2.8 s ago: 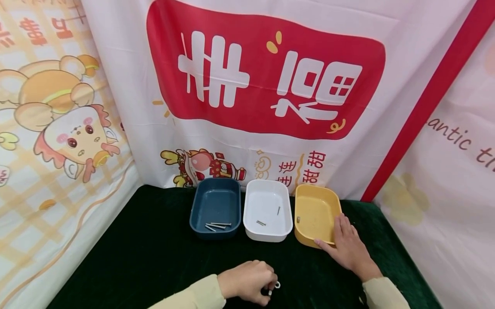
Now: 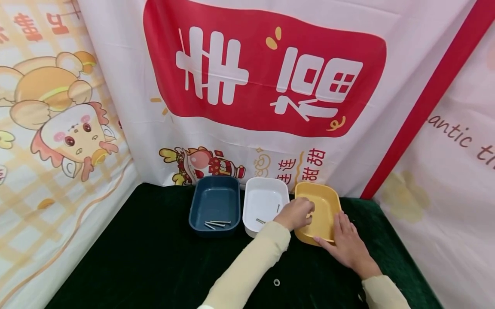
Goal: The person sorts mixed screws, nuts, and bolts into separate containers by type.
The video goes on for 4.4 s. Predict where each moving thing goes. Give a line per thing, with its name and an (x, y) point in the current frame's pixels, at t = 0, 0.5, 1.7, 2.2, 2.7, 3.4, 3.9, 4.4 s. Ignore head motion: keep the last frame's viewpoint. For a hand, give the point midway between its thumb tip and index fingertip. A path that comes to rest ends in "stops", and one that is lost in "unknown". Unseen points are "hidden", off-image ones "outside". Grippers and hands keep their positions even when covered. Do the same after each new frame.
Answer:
small silver hex nut: (276, 282) (276, 282) (276, 282) (276, 282) (276, 282) (276, 281) (276, 275) (284, 262)
left hand: (306, 216) (296, 215) (277, 268) (275, 281) (275, 285) (273, 285) (274, 280) (283, 266)

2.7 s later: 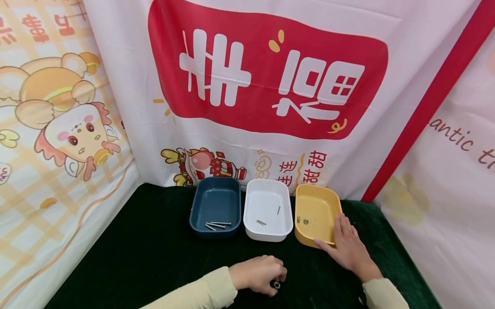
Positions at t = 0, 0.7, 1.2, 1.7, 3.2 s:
small silver hex nut: (277, 284) (276, 283) (277, 277) (285, 264) (309, 223)
left hand: (275, 287) (274, 287) (274, 282) (284, 268) (306, 223)

